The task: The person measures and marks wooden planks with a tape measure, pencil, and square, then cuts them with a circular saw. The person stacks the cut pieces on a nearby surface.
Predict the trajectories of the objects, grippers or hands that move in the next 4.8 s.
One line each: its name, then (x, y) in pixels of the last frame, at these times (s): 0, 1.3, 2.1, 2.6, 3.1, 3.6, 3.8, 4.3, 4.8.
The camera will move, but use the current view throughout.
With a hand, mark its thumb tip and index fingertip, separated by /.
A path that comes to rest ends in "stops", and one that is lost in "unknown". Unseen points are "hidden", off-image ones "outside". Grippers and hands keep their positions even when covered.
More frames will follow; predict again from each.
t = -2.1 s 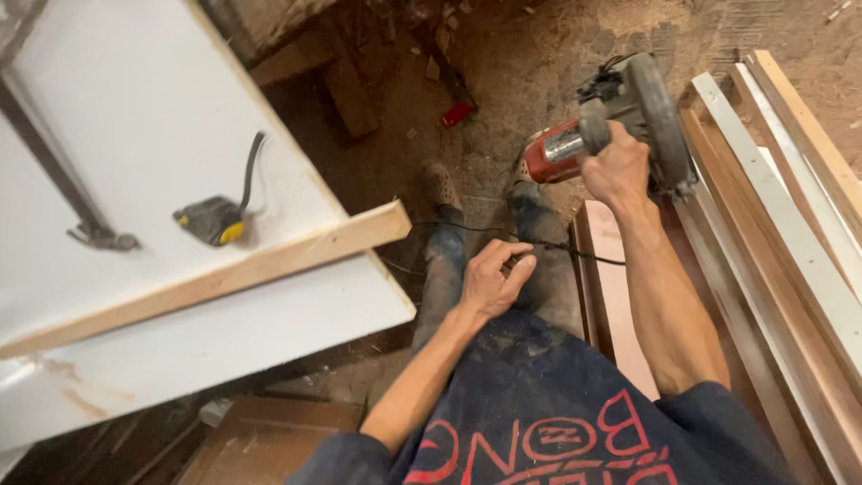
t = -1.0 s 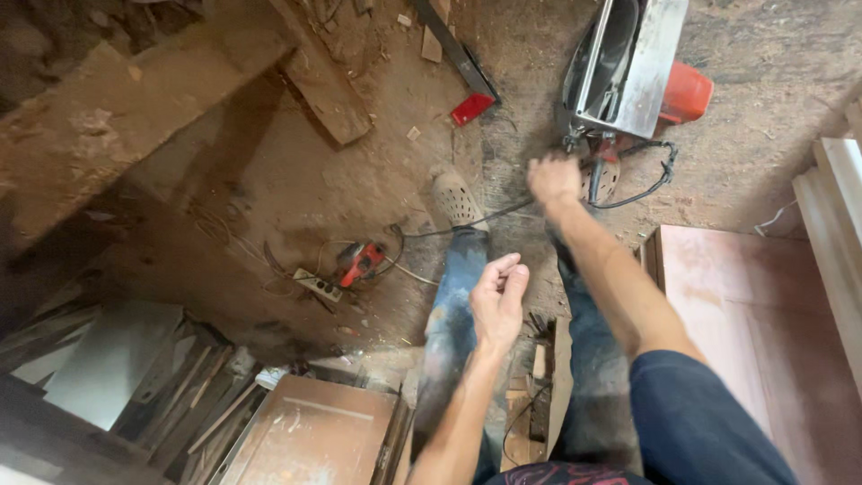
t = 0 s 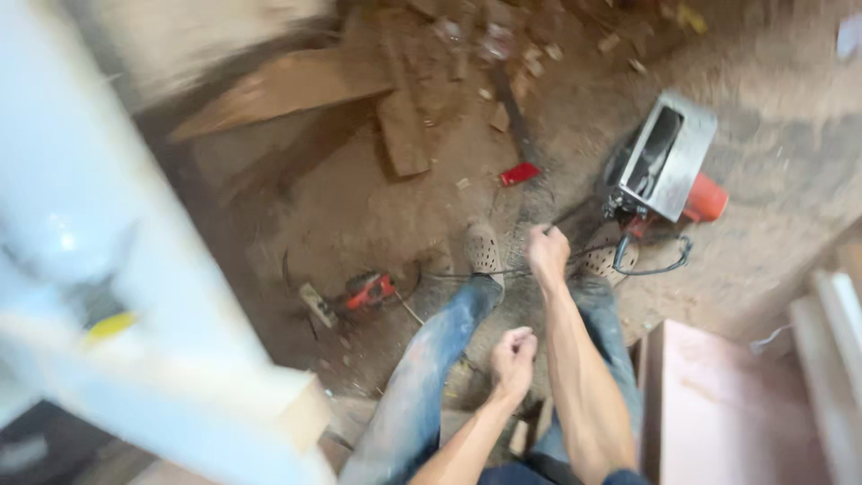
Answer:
long narrow wooden plank: (175, 377) (8, 381) (257, 312) (253, 327) (226, 315) (222, 311) (208, 308) (213, 296) (216, 291)
black and yellow tape measure: (97, 310) (97, 310) (97, 310) (97, 310) (97, 310) (97, 310) (97, 310) (97, 310) outside
black pen: (563, 218) outside outside outside outside outside outside (48, 270) outside
left hand: (532, 338)/(531, 330) outside outside (101, 482)/(85, 456) (133, 420)/(126, 375) (177, 398)/(138, 371) (172, 400)/(136, 381) (152, 425)/(114, 407) outside/(112, 432)
right hand: (540, 231)/(535, 240) outside outside outside/(194, 467) (267, 433)/(294, 444) (278, 382)/(295, 364) (253, 413)/(275, 400) (154, 310)/(147, 270) outside

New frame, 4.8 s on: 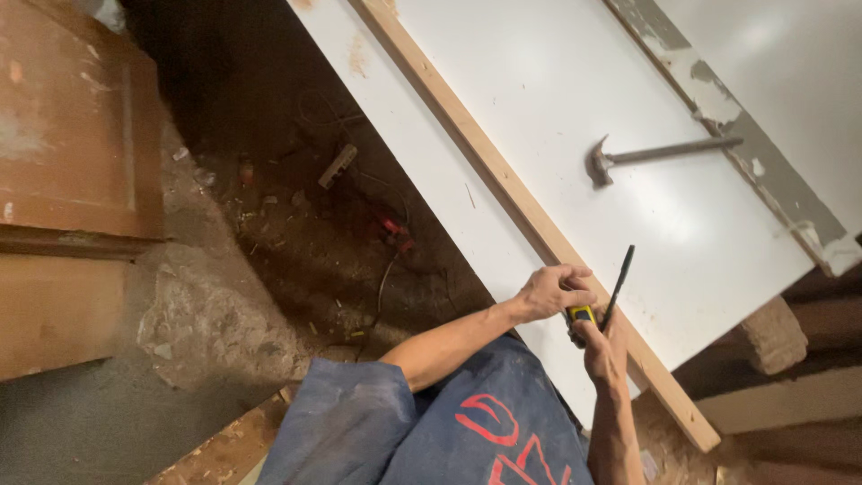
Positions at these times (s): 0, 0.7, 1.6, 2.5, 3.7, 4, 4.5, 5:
black and yellow tape measure: (580, 322) (631, 401) (639, 408) (593, 317) (612, 330) (680, 414) (667, 404) (669, 403)
black pen: (618, 286) (637, 361) (644, 374) (601, 278) (624, 284) (678, 371) (658, 362) (660, 367)
left hand: (593, 291)/(587, 271) (533, 226)/(532, 217) (448, 123)/(454, 136) (528, 222)/(528, 231) (549, 249)/(581, 241) (512, 191)/(527, 187) (602, 329)/(610, 308) (632, 349)/(626, 345)
right hand: (582, 319)/(587, 310) (607, 391)/(619, 404) (622, 387)/(641, 401) (583, 302)/(600, 315) (611, 312)/(619, 333) (664, 393)/(679, 419) (648, 386)/(664, 411) (653, 390)/(669, 415)

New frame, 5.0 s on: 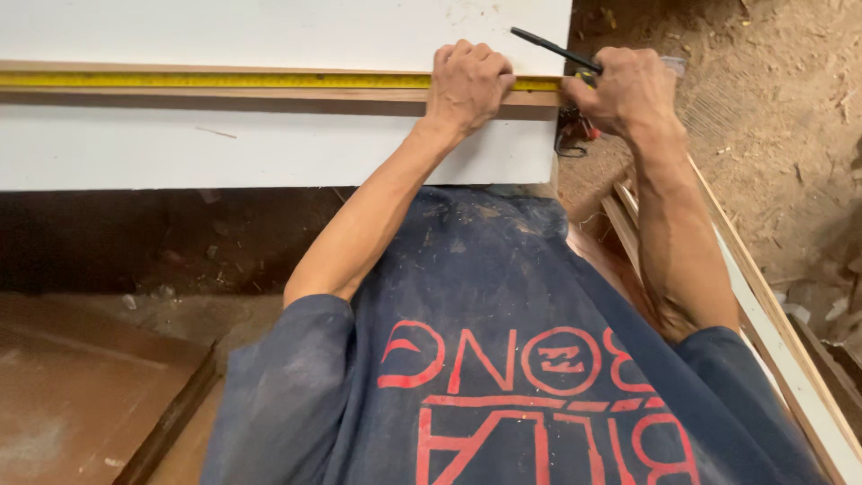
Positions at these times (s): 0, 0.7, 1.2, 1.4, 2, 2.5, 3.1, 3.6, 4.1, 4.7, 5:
black and yellow tape measure: (590, 81) (585, 84) (590, 91) (587, 90) (588, 90) (605, 94) (601, 103) (615, 105) (621, 98) stops
black pen: (556, 50) (566, 39) (573, 54) (570, 54) (568, 55) (575, 63) (594, 68) (688, 83) (642, 146) (614, 147) (615, 144)
left hand: (509, 76)/(502, 78) (555, 101)/(552, 59) (516, 87)/(501, 78) (517, 83)/(502, 76) (509, 81)/(500, 73) (548, 91)/(540, 86) (574, 89)/(566, 89) (578, 92)/(574, 88) stops
right hand: (567, 84)/(605, 84) (564, 80)/(572, 87) (576, 91)/(613, 105) (573, 91)/(613, 106) (568, 92)/(609, 98) (585, 86)/(619, 91) (596, 82)/(623, 96) (656, 93)/(648, 87) (615, 119)/(611, 113) (592, 115)/(597, 115) (591, 116)/(598, 115)

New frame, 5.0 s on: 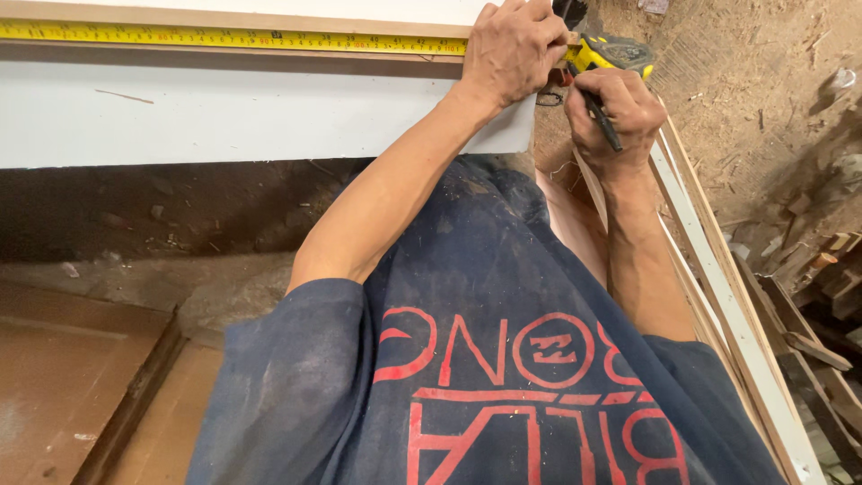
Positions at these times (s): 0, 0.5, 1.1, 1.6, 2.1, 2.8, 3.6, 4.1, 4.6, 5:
long narrow wooden plank: (276, 34) (276, 34) (276, 34) (276, 34) (276, 34) (116, 0) (99, 10) stops
black and yellow tape measure: (613, 57) (611, 56) (613, 55) (614, 52) (600, 65) (592, 69) (543, 119) (454, 123) (448, 6) outside
black pen: (599, 116) (600, 113) (602, 112) (605, 106) (666, 61) (601, 74) (534, 87) (439, 108) outside (593, 60)
left hand: (562, 47)/(557, 43) (566, 49)/(556, 42) (566, 47)/(557, 42) (564, 49)/(559, 41) (566, 50)/(555, 45) (488, 33)/(469, 20) (322, 57)/(281, 45) (292, 68)/(246, 71) (434, 80)/(428, 63) (501, 162)/(500, 162)
right hand: (576, 81)/(583, 81) (577, 79)/(583, 81) (580, 78)/(583, 81) (580, 76)/(585, 78) (634, 34)/(641, 21) (572, 52)/(582, 34) (512, 97)/(508, 89) (419, 104)/(416, 100) outside (611, 30)/outside

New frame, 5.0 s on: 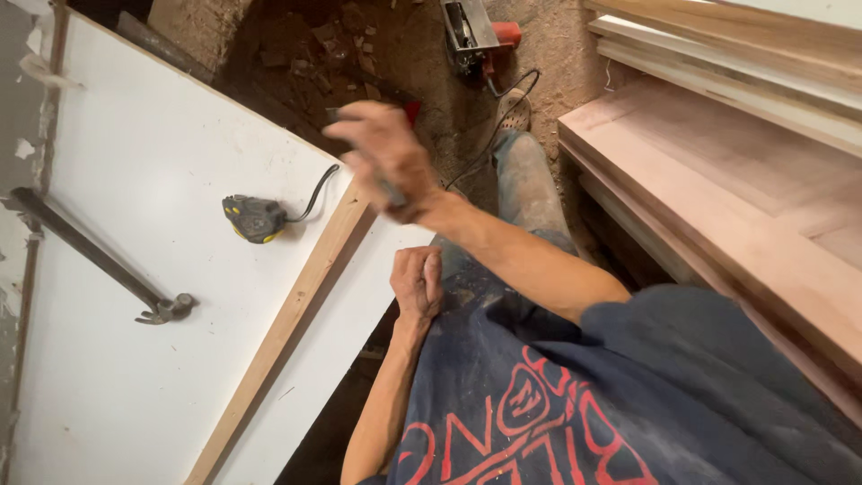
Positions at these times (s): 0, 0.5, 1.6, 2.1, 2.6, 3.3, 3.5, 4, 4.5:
black pen: (377, 175) (487, 116) (457, 114) (522, 132) (434, 163) (443, 159) stops
try square with red handle: hidden (405, 62) (437, 89) (448, 102) (346, 158) (352, 160) (352, 162) (358, 160) (359, 157)
left hand: (432, 254)/(436, 251) (513, 126)/(497, 122) (511, 151)/(506, 151) (463, 181)/(453, 179) (398, 220)/(358, 188) (403, 229)/(388, 187) stops
right hand: (358, 162)/(343, 136) (481, 116)/(484, 113) (448, 115)/(452, 108) (488, 147)/(482, 119) (411, 187)/(407, 166) (410, 182)/(415, 172) stops

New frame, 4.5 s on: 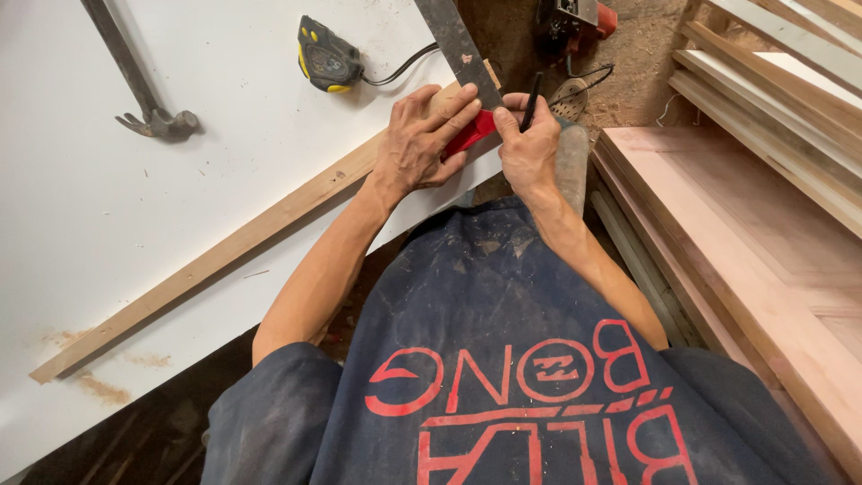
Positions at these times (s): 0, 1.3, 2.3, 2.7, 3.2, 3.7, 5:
red and grey circular saw: (571, 20) (571, 20) (571, 20) (571, 20) (571, 20) (577, 3) (651, 161)
black pen: (531, 102) (541, 91) (549, 99) (634, 73) (512, 49) (476, 23) hidden
try square with red handle: (462, 54) (467, 53) (466, 49) (613, 16) (499, 41) (491, 20) (491, 20)
left hand: (463, 156)/(479, 102) (463, 156)/(479, 102) (477, 156)/(475, 98) (588, 179)/(584, 173) (549, 119)/(541, 121) (551, 136)/(544, 136) (444, 125)/(424, 90)
right hand: (497, 109)/(503, 103) (521, 88)/(523, 82) (499, 120)/(529, 122) (602, 86)/(620, 90) (520, 64)/(526, 50) (551, 72)/(556, 67) (623, 203)/(635, 186)

